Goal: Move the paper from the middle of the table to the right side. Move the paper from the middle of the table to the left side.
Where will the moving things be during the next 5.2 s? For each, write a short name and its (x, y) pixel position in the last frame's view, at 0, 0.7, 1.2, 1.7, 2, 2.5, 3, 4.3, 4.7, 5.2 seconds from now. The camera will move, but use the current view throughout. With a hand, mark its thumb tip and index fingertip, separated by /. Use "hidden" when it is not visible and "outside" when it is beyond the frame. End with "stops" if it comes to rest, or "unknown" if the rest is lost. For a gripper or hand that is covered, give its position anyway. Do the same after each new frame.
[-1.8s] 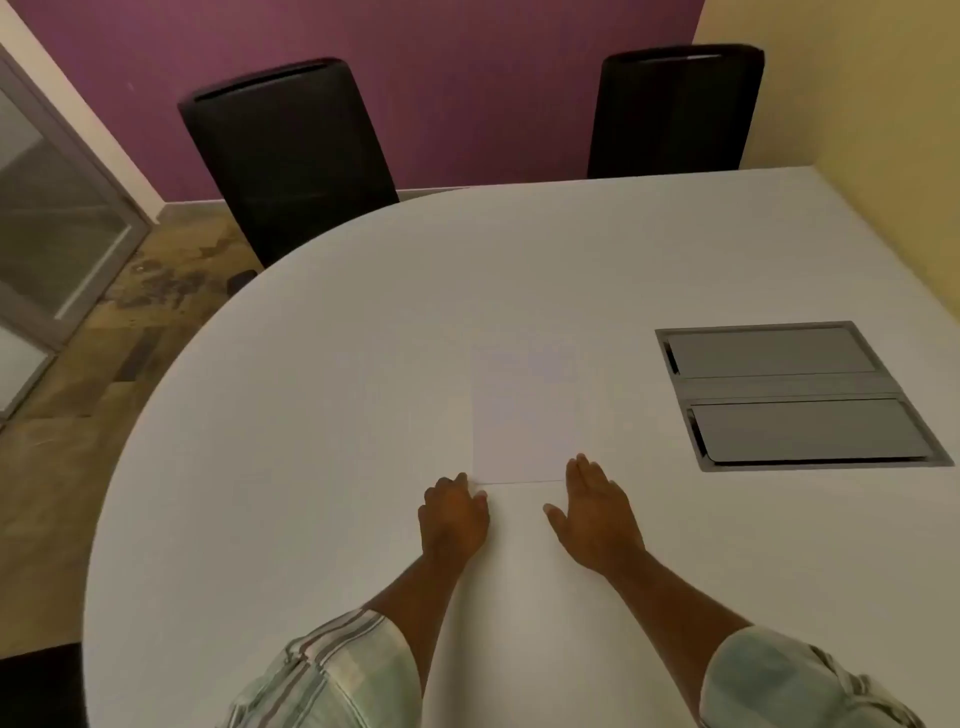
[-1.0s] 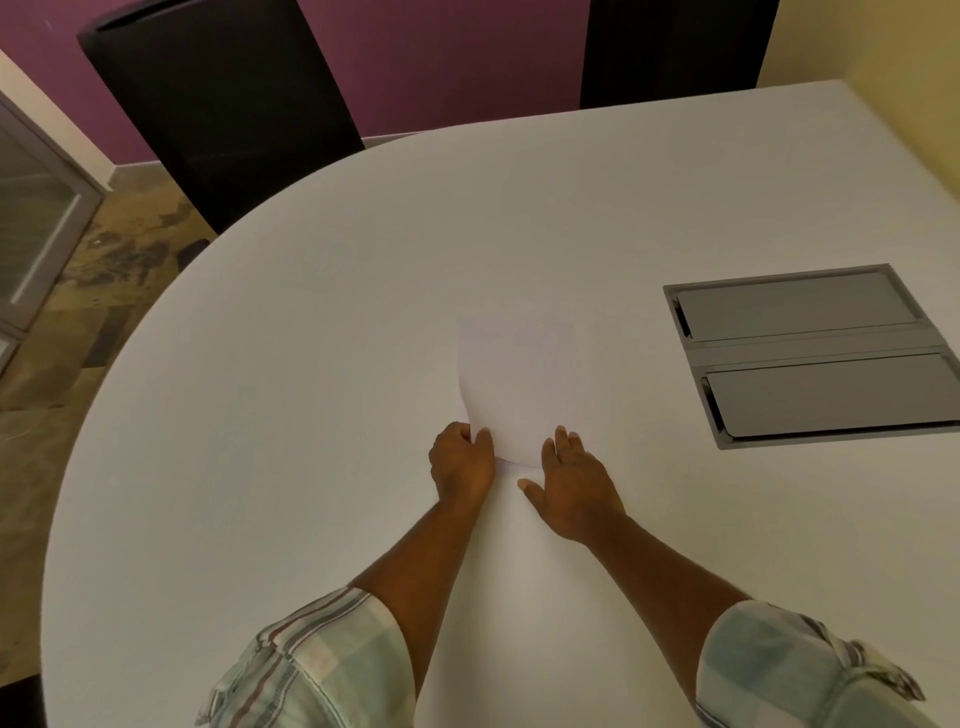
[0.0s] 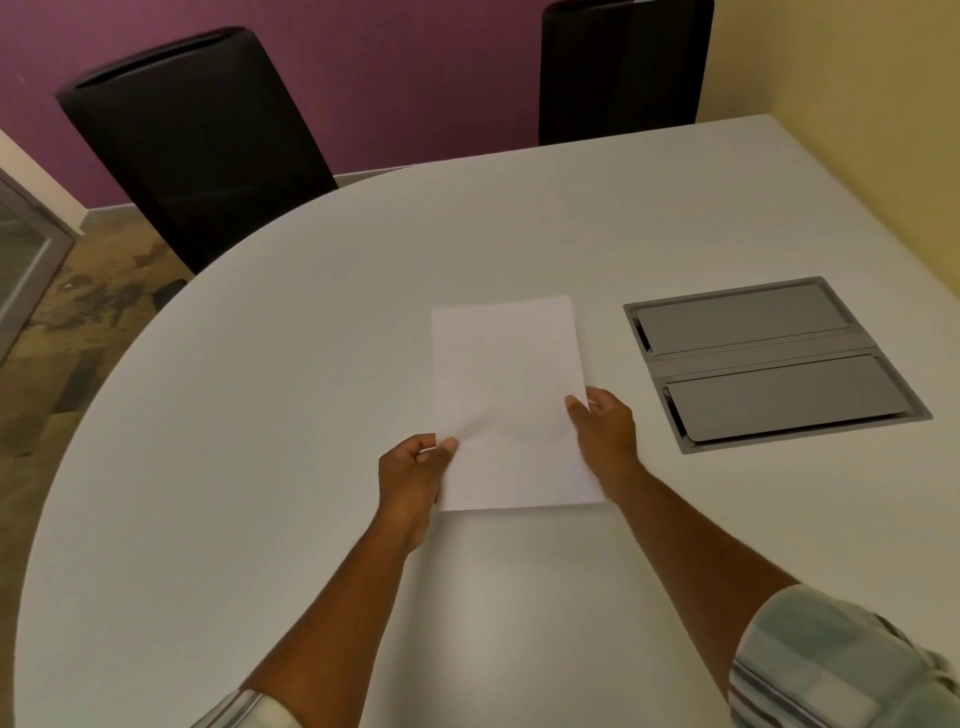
white paper sheet: (513, 402) (529, 505) (659, 614) (833, 703) (892, 724) (882, 704) (858, 692) (882, 645) stops
left hand: (453, 444)/(452, 449) (410, 528)/(432, 513) (580, 674)/(574, 669) outside outside outside outside (678, 665)/(682, 660) (525, 568)/(481, 523) (461, 492)/(423, 464)
right hand: (571, 401)/(581, 394) (622, 515)/(623, 511) (803, 690)/(804, 690) outside outside outside outside (813, 674)/(845, 632) (614, 565)/(647, 508) (504, 487)/(526, 439)

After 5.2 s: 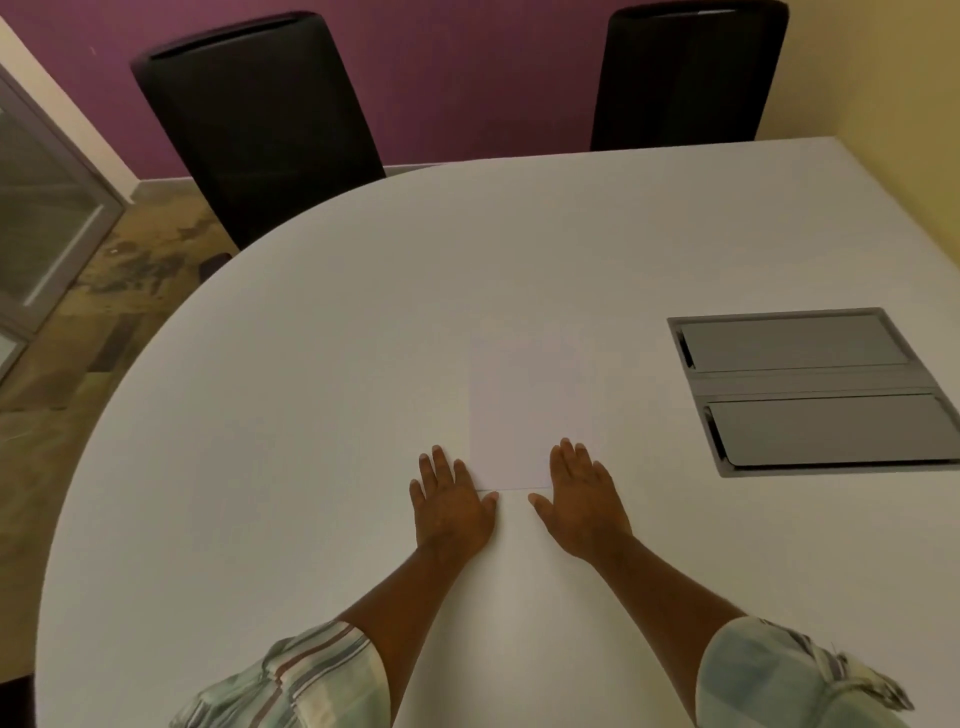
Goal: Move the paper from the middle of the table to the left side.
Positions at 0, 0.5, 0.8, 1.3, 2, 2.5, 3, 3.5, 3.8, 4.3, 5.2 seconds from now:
white paper sheet: (530, 410) (527, 409) (532, 409) (535, 406) (530, 470) (439, 569) (318, 602) (308, 613) (311, 614) (296, 604) (319, 580)
left hand: (489, 490)/(452, 458) (491, 454)/(473, 451) (477, 419)/(481, 443) (474, 414)/(488, 404) (462, 484)/(474, 481) (355, 557)/(357, 560) (238, 570)/(240, 559) (227, 578)/(232, 568) (230, 579)/(234, 563) (274, 676)/(244, 594) (270, 675)/(248, 601)
right hand: (535, 490)/(560, 444) (523, 488)/(551, 449) (525, 487)/(551, 450) (533, 483)/(552, 450) (605, 456)/(607, 457) (511, 599)/(513, 605) (347, 670)/(343, 684) (325, 685)/(321, 702) (324, 682)/(323, 705) (292, 704)/(330, 623) (311, 727)/(352, 641)

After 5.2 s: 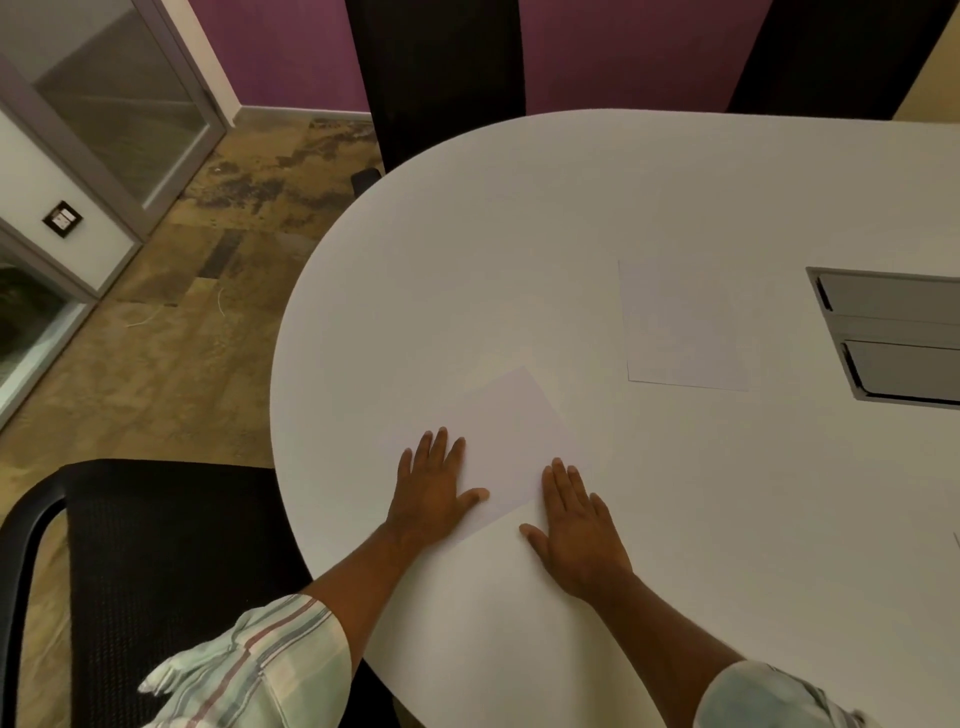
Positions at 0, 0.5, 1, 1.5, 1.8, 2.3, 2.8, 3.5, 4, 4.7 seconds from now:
left hand: (484, 485)/(455, 434) (545, 572)/(502, 502) outside/(435, 603) outside outside outside outside outside (57, 105)/(46, 79) outside
right hand: (528, 521)/(553, 469) (587, 579)/(622, 510) outside/(633, 598) outside/(255, 616) outside outside outside outside (78, 95)/(119, 72) outside

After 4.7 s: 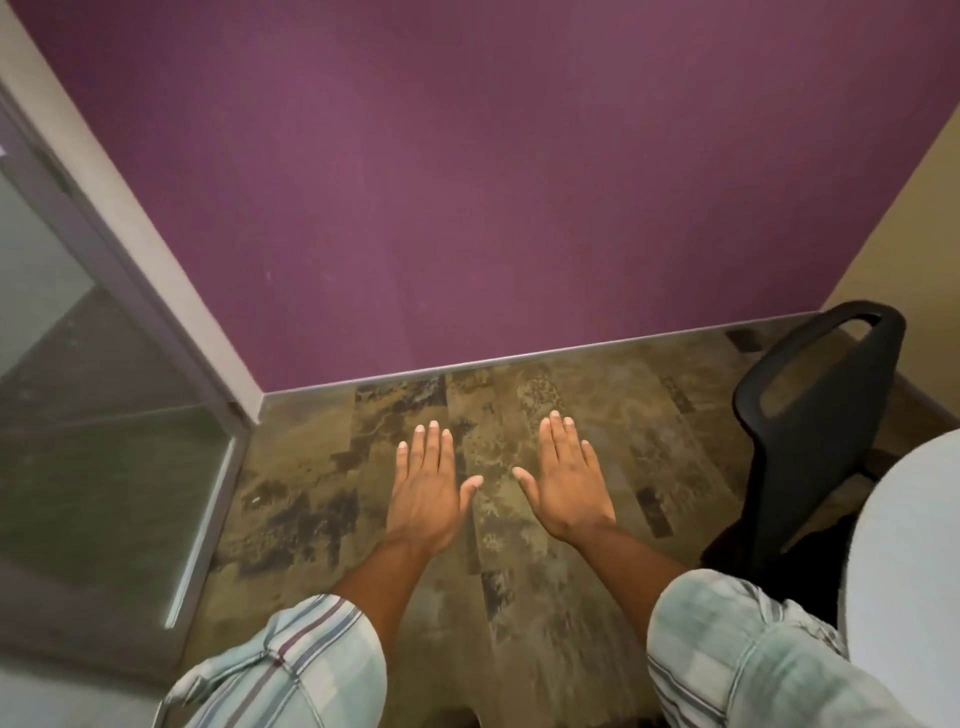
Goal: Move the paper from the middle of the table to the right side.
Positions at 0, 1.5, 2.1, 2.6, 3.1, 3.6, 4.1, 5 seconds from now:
left hand: (478, 465)/(444, 423) (725, 226)/(720, 208) (915, 232)/(931, 219) outside outside outside outside outside
right hand: (520, 460)/(551, 416) (761, 235)/(799, 233) (955, 242)/outside outside outside outside outside outside

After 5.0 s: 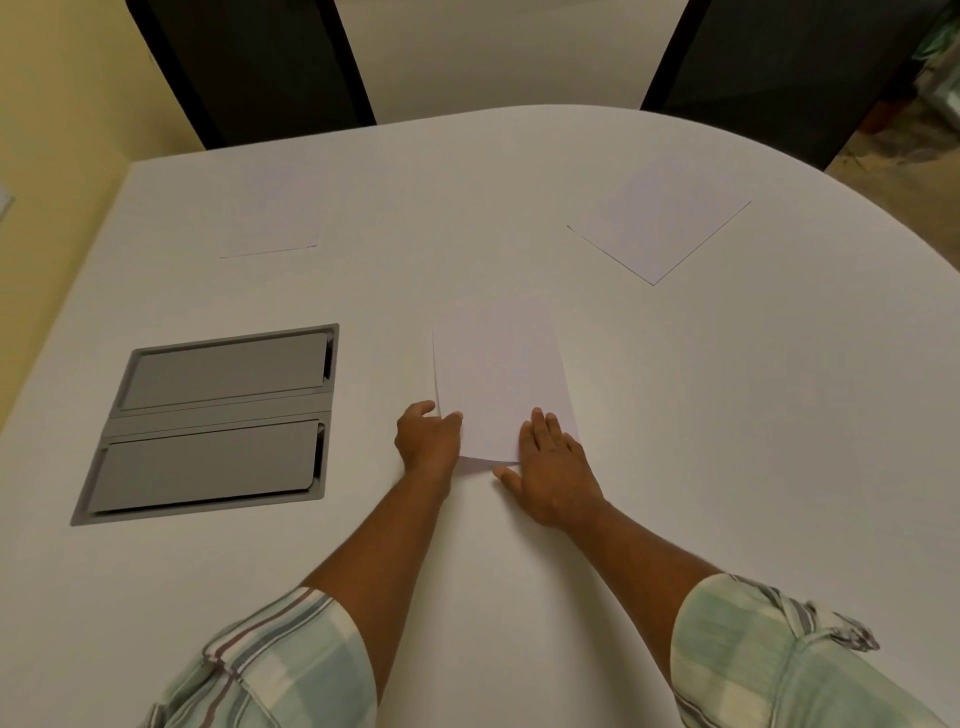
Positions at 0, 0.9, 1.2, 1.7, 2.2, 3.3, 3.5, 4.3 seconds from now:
white paper sheet: (501, 378) (510, 377) (507, 364) (567, 445) (707, 594) (823, 626) (825, 623) (827, 585)
left hand: (453, 413)/(431, 405) (457, 388)/(455, 380) (456, 396)/(462, 385) (501, 494)/(506, 482) (609, 603)/(618, 604) outside/(787, 649) outside/(788, 647) (788, 716)/(780, 630)
right hand: (500, 464)/(530, 419) (504, 456)/(532, 417) (575, 385)/(603, 366) (668, 436)/(667, 427) (820, 567)/(807, 558) (887, 662)/(896, 638) (851, 712)/(885, 682) (838, 702)/(889, 662)

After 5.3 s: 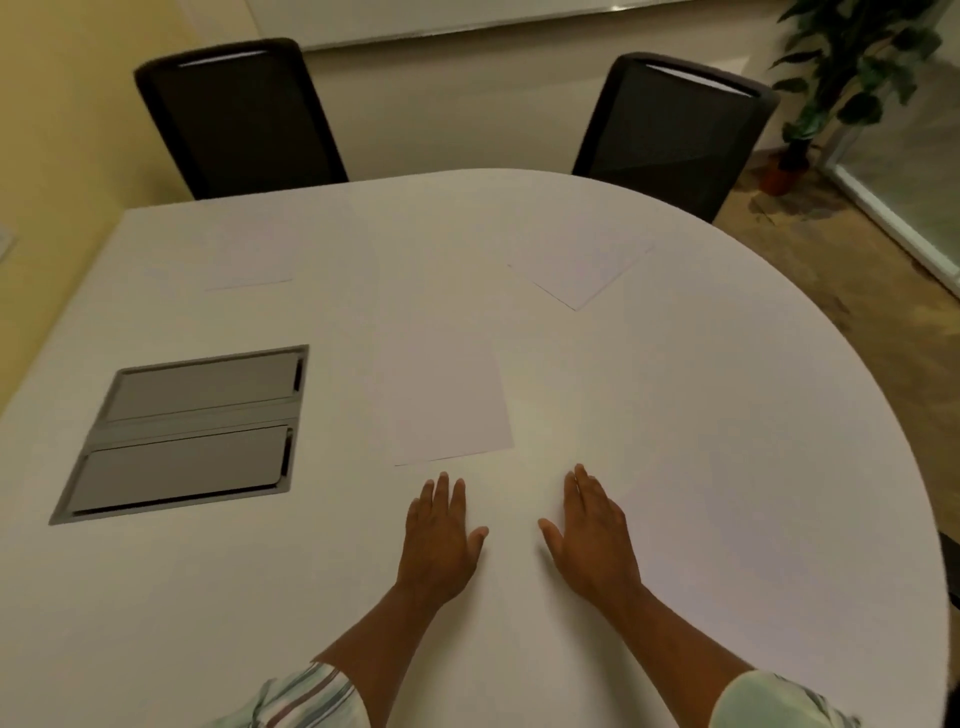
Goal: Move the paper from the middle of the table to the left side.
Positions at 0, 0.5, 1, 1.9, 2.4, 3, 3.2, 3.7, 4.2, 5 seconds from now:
white paper sheet: (444, 395) (444, 395) (446, 399) (447, 422) (408, 460) (253, 624) (183, 676) outside outside outside
left hand: (482, 522)/(453, 477) (408, 437)/(380, 420) (391, 404)/(371, 405) (398, 426)/(395, 430) (357, 457)/(363, 457) (156, 647)/(160, 646) (80, 701)/(75, 704) outside outside outside
right hand: (545, 517)/(577, 472) (461, 444)/(490, 405) (456, 455)/(486, 417) (466, 480)/(492, 445) (464, 440)/(486, 437) (318, 601)/(323, 612) (250, 660)/(254, 667) outside outside outside

